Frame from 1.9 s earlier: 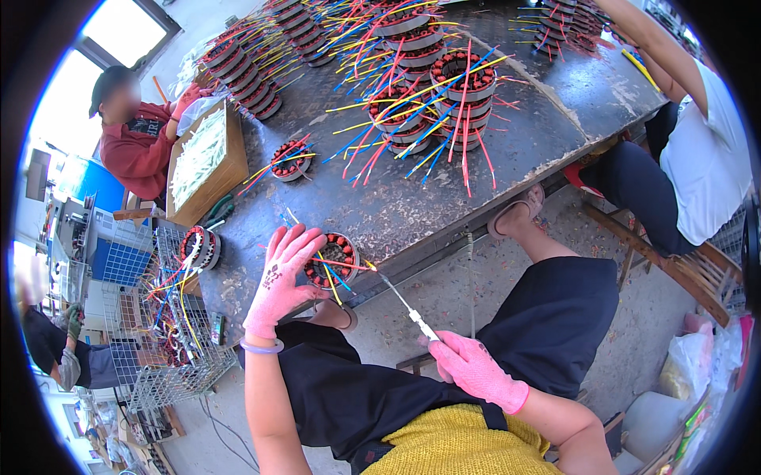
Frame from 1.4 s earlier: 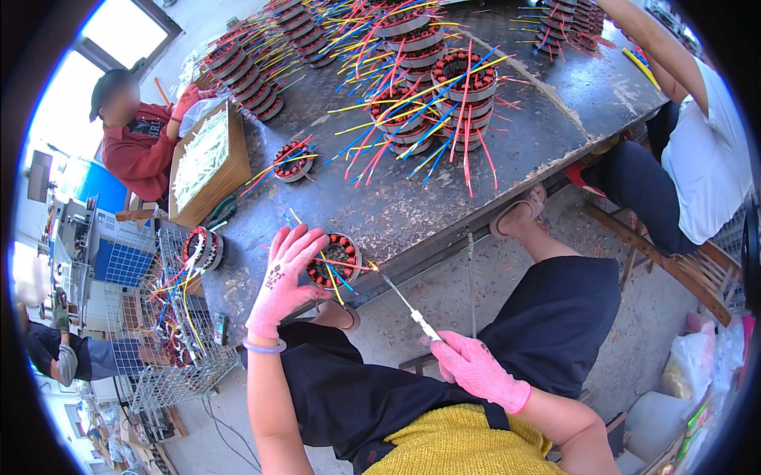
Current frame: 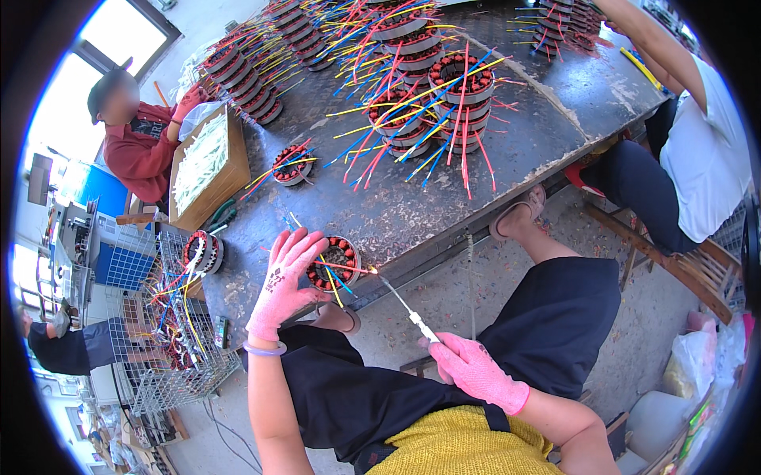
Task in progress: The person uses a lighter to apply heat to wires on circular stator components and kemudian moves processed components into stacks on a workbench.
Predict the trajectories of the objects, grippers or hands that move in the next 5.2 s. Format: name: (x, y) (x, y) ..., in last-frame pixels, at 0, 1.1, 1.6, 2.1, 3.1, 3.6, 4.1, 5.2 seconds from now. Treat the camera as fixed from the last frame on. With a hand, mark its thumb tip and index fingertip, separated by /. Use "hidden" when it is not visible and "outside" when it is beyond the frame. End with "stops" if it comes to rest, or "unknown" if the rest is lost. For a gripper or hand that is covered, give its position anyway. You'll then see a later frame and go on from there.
gas torch lighter with white handle: (417, 321) (466, 305) (485, 297) (480, 296) (515, 276) (531, 257) (529, 258) (539, 264)
round stator with colored wires: hidden (320, 277) (336, 296) (334, 294) (279, 206) (285, 161) (286, 158) (280, 153)
right hand: (433, 346)/(426, 353) (483, 336)/(464, 334) (501, 330)/(479, 327) (497, 330)/(476, 326) (530, 309)/(518, 323) (546, 288)/(543, 321) (545, 289)/(542, 321) (550, 301)/(525, 297)

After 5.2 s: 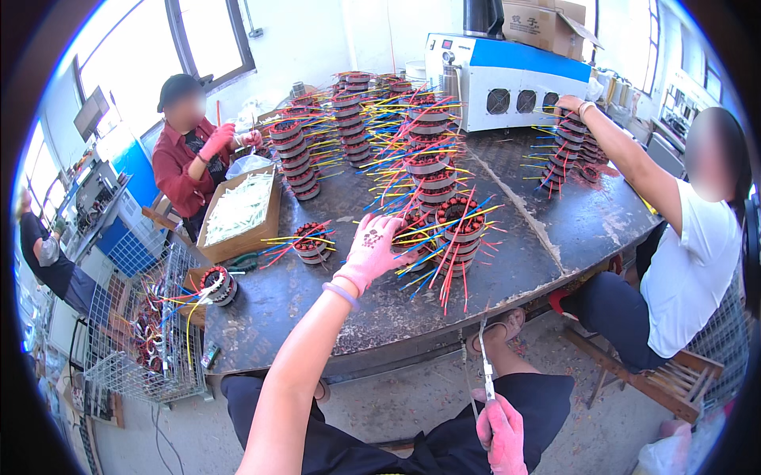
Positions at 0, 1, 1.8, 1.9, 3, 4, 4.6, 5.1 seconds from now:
short stack of wired stators: (414, 259) (414, 259) (389, 260) (390, 260) (390, 266) (388, 278) stops
round stator with colored wires: (409, 233) (409, 233) (390, 239) (390, 240) (387, 246) (385, 258) stops
tall stack of wired stators: (433, 184) (433, 184) (433, 184) (433, 184) (433, 184) (433, 184) (433, 184) (414, 186)
left hand: (413, 256)/(401, 222) (421, 254)/(398, 220) (391, 267)/(399, 226) (390, 268)/(398, 227) (385, 278)/(394, 229) (366, 279)/(399, 246) (370, 282)/(399, 240) (366, 218)/(374, 195)

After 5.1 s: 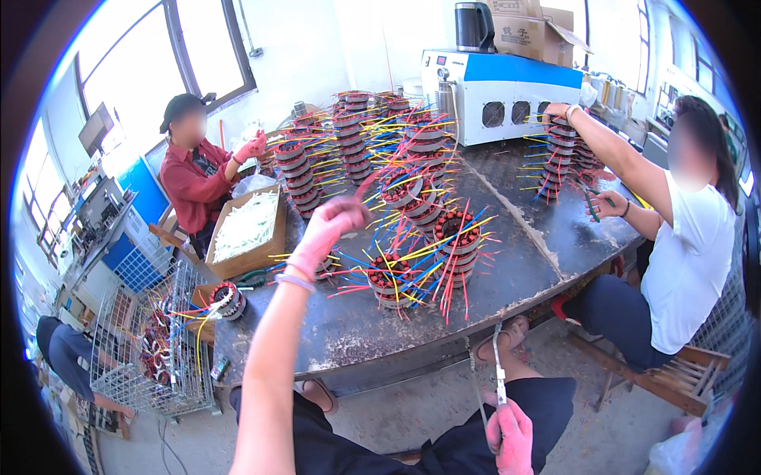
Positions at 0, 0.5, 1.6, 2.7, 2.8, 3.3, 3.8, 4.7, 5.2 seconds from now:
gas torch lighter with white handle: (499, 375) (509, 368) (511, 371) (510, 374) (506, 374) (501, 375) (502, 372) (486, 375) (461, 379)
short stack of wired stators: (392, 292) (392, 292) (392, 292) (392, 292) (392, 292) (400, 291) (327, 326) (238, 343) (239, 344)
round stator with colored wires: (389, 272) (389, 272) (389, 272) (389, 272) (389, 272) (395, 276) (317, 314) (225, 331) (312, 340)
tall stack of wired stators: (415, 202) (432, 199) (438, 200) stops
left hand: (372, 234)/(378, 211) (418, 186)/(419, 170) (424, 191)/(432, 173) (374, 300)/(382, 271) (375, 301)/(384, 272) (385, 304)/(386, 278) (325, 349)/(317, 324) (241, 350)/(222, 313) (325, 364)/(311, 315)
right hand: (504, 404)/(485, 401) (513, 399)/(495, 395) (514, 401)/(494, 397) (513, 403)/(494, 399) (511, 403)/(491, 399) (506, 404)/(485, 402) (507, 403)/(489, 403) (495, 403)/(484, 414) (471, 407)/(455, 405)

